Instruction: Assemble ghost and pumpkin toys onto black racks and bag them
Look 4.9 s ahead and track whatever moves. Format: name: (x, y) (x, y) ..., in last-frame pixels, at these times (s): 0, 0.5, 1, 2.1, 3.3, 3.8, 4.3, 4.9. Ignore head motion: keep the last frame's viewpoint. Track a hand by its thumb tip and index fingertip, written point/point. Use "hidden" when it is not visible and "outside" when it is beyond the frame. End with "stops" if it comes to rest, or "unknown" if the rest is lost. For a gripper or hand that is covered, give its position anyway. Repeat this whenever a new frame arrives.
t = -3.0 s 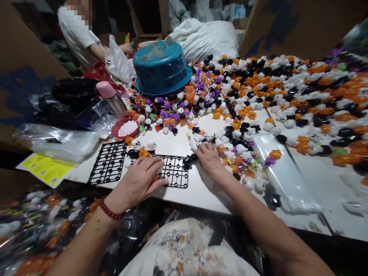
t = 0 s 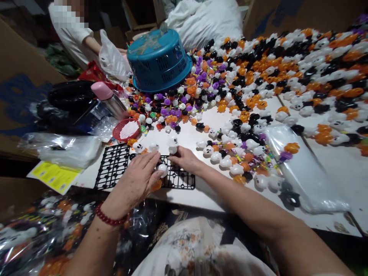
white ghost toy: (173, 144) (166, 155) (164, 159) (162, 161) stops
small Halloween toy: hidden hidden (212, 134) (213, 132) (163, 149) hidden hidden hidden
white ghost toy with orange collar: hidden hidden hidden hidden (216, 132) (214, 132) (184, 136) (164, 150)
right hand: (169, 157)/(170, 154) (166, 164)/(162, 161) (167, 165)/(163, 162) (216, 140)/(213, 140) (160, 147)/(160, 154) (220, 145)/(217, 146) (181, 147)/(182, 146) (170, 158)/(165, 157)

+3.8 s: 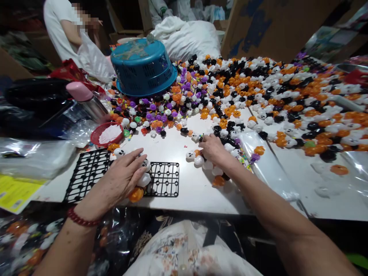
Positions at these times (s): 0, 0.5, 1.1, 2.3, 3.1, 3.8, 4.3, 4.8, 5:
black plastic rack: (153, 179) (153, 180) (153, 181) (152, 182) (152, 182) (165, 172) (167, 170) stops
white ghost toy: (146, 165) (146, 166) (145, 166) (163, 159) stops
white ghost toy with orange collar: (197, 138) (169, 141) (149, 155) (158, 165) stops
white ghost toy with black collar: (199, 161) (199, 161) (199, 161) (201, 164) (198, 161) (181, 162) (172, 169) (169, 171) (169, 172)
left hand: (144, 170)/(149, 158) (144, 170)/(149, 158) (143, 171)/(147, 154) (173, 216)/(179, 199) (181, 188)/(182, 174) (171, 187)/(174, 177) stops
right hand: (203, 149)/(200, 151) (166, 153)/(167, 151) (155, 164)/(150, 163) (203, 155)/(200, 156) (209, 154)/(205, 155) (181, 173)/(183, 172) (171, 176)/(170, 172) (169, 177)/(167, 174) (189, 171)/(185, 164)

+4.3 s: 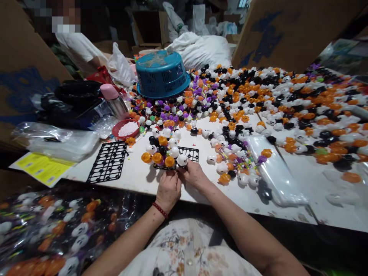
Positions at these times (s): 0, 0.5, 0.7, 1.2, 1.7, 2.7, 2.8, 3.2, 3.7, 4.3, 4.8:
black plastic rack: (178, 159) (180, 158) (179, 158) (184, 159) (190, 157) (184, 154) (184, 154) (183, 154) (182, 156) (186, 155) (190, 154)
white ghost toy with orange collar: (216, 145) (216, 145) (216, 145) (210, 149) (186, 154) hidden hidden hidden hidden hidden hidden
white ghost toy with orange collar: hidden hidden hidden hidden hidden hidden (216, 142) (209, 135) (197, 147) (187, 146) (185, 150)
left hand: (178, 178)/(182, 174) (180, 178)/(183, 173) (179, 178)/(183, 172) (177, 182)/(184, 173) (180, 166)/(190, 159) (179, 162)/(187, 150) stops
right hand: (180, 168)/(179, 165) (178, 169)/(176, 167) (196, 165)/(193, 159) (217, 153)/(215, 151) (191, 151)/(187, 153) (195, 148)/(193, 148) (207, 149)/(209, 151) (213, 147)/(213, 152) (188, 156)/(189, 155) (180, 155)/(180, 153) (180, 159)/(179, 157)

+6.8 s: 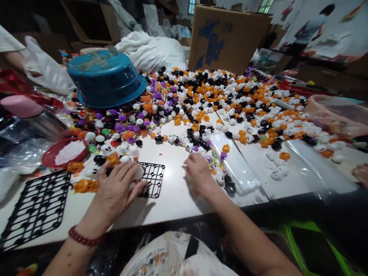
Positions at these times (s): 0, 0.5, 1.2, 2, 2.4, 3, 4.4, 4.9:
black plastic rack: (138, 179) (136, 184) (138, 183) (138, 182) (136, 182) (129, 182) (123, 194) (125, 188)
small Halloween toy: hidden (199, 162) (140, 163) hidden hidden hidden hidden hidden
white ghost toy with orange collar: (194, 177) (194, 177) (194, 177) (192, 168) (161, 148) (147, 159) hidden hidden
left hand: (143, 181)/(143, 169) (141, 179)/(145, 172) (139, 179)/(144, 169) (140, 178)/(144, 170) (139, 179)/(143, 169) (134, 181)/(139, 169) (132, 176)/(140, 162) (134, 174)/(141, 165)
right hand: (183, 168)/(183, 168) (199, 161)/(199, 162) (138, 161)/(137, 165) (204, 167)/(203, 169) (159, 163)/(158, 162) (138, 175)/(139, 172) (140, 176)/(136, 176) (140, 180)/(137, 181)

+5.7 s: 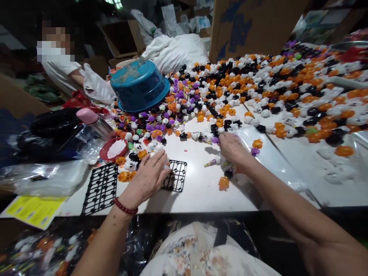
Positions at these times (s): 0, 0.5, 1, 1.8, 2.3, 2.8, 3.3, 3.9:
purple Halloween toy: (216, 140) (170, 156) hidden hidden hidden hidden hidden hidden
white ghost toy: hidden (223, 158) (223, 158) (206, 152) (182, 150) (175, 149) (168, 152) hidden
left hand: (168, 170)/(169, 157) (166, 168)/(170, 156) (169, 166)/(170, 153) (170, 167)/(169, 156) (169, 167)/(168, 155) (167, 165)/(168, 153) (167, 160)/(168, 148) (170, 156)/(174, 153)
right hand: (220, 143)/(217, 142) (171, 152)/(170, 151) (161, 146)/(162, 156) (206, 161)/(208, 159) (177, 160)/(179, 158) (169, 157)/(169, 154) (171, 158)/(169, 154) (172, 162)/(169, 161)

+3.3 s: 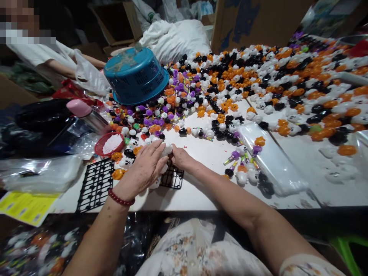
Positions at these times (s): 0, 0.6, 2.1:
black plastic rack: (161, 172) (161, 173) (155, 181)
white ghost toy: (167, 150) hidden (155, 162)
left hand: (166, 158)/(167, 145) (169, 154)/(173, 150) (159, 146)/(160, 147)
right hand: (170, 155)/(168, 150) (170, 159)/(168, 158) (161, 151)/(157, 142)

